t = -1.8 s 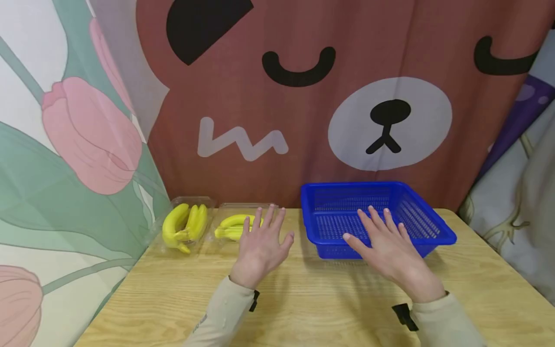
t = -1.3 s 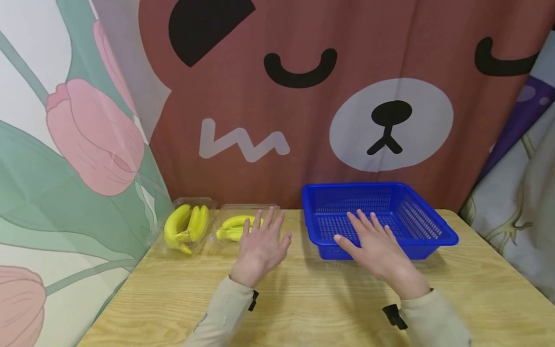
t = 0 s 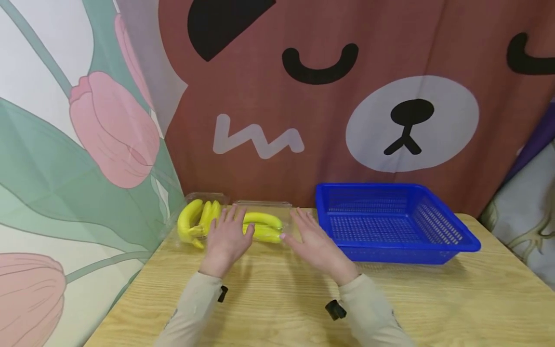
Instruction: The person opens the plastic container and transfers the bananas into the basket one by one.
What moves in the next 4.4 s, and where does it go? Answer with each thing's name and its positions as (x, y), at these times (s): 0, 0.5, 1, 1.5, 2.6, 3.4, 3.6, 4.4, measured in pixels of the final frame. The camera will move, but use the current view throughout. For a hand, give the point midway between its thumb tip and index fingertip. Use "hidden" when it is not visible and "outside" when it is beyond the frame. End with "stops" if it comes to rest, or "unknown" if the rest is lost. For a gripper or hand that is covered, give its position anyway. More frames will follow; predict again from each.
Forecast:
clear plastic clamshell container: (263, 222) (260, 222) (261, 225) (259, 236) (261, 234) (261, 234) (262, 234) (266, 232)
small yellow banana bunch: (262, 227) (258, 227) (258, 230) (257, 240) (257, 239) (262, 240) stops
left hand: (251, 217) (243, 220) (241, 229) (240, 241) (236, 239) (230, 236) (232, 237) (242, 240)
right hand: (288, 223) (283, 228) (285, 237) (286, 248) (284, 243) (289, 238) (289, 230) (298, 222)

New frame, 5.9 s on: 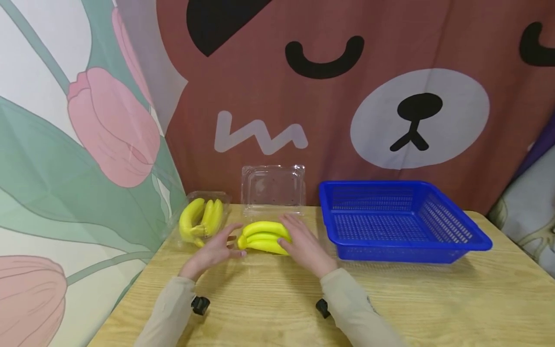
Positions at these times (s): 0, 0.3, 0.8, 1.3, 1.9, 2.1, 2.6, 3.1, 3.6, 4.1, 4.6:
small yellow banana bunch: (265, 238) (264, 237) (262, 239) (263, 235) (266, 228) (267, 221) (271, 208) (288, 201) (320, 199) (352, 199) (384, 204)
right hand: (281, 229) (277, 237) (276, 240) (277, 236) (279, 230) (282, 223) (286, 211) (303, 206) (335, 204) (370, 204) (400, 210)

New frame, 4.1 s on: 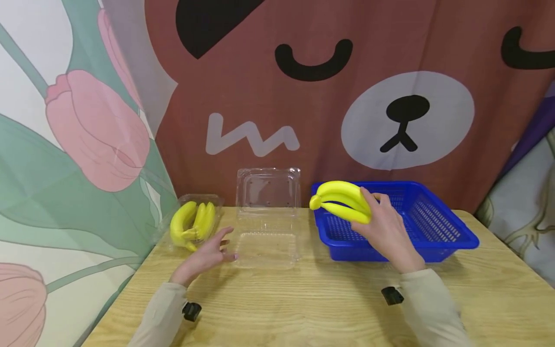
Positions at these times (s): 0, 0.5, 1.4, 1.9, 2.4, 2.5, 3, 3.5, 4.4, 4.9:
small yellow banana bunch: (343, 200) (374, 205) (376, 211) (377, 223) stops
right hand: (361, 205) (390, 210) (393, 216) (391, 214) (387, 211) (385, 211) (362, 213) (324, 217) (260, 227) (233, 234)

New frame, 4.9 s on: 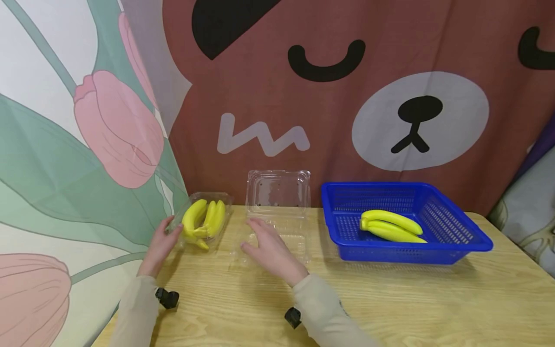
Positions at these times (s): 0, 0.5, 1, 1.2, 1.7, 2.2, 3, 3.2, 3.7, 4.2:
clear plastic clamshell container: (202, 222) (202, 226) (203, 232) (204, 232) (203, 233) (201, 233) (205, 215) (214, 214) (237, 208) (264, 207)
large yellow banana bunch: (204, 221) (203, 226) (205, 232) (206, 232) (205, 233) (203, 233) (207, 215) (215, 214) (238, 208) (266, 206)
left hand: (178, 221) (178, 225) (179, 234) (179, 234) (177, 232) (177, 232) (179, 215) (187, 212) (211, 207) (239, 207)
right hand: (245, 231) (232, 235) (217, 246) (208, 259) (213, 257) (214, 256) (226, 228) (235, 222) (262, 216) (293, 216)

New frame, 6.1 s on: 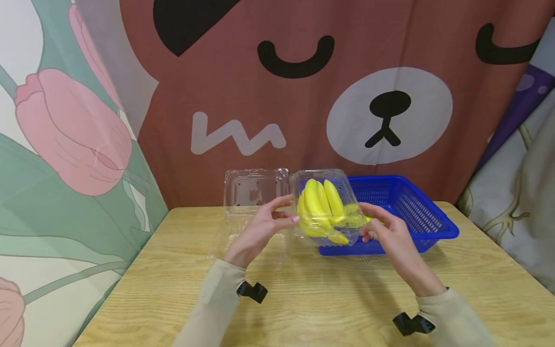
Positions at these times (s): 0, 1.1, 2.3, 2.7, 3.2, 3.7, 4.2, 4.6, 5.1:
clear plastic clamshell container: (325, 207) (334, 220) (363, 296) (363, 307) (363, 309) (362, 309) (358, 306) stops
large yellow banana bunch: (322, 207) (331, 221) (358, 296) (359, 307) (359, 309) (358, 308) stops
left hand: (300, 208) (305, 220) (325, 287) (328, 298) (329, 302) (317, 293) (322, 298) stops
right hand: (364, 213) (377, 232) (412, 300) (410, 314) (412, 319) (401, 309) (366, 337) (358, 333) (359, 336)

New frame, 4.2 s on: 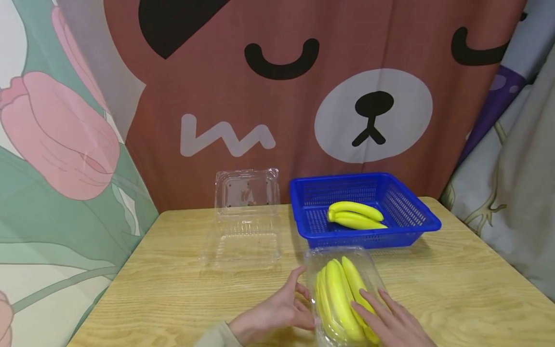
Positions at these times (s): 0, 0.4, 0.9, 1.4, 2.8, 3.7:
clear plastic clamshell container: (348, 299) (347, 297) (347, 297) (347, 296) (347, 296) (382, 296)
right hand: (355, 328) (348, 324) (349, 327) (350, 325) (350, 303) (444, 293)

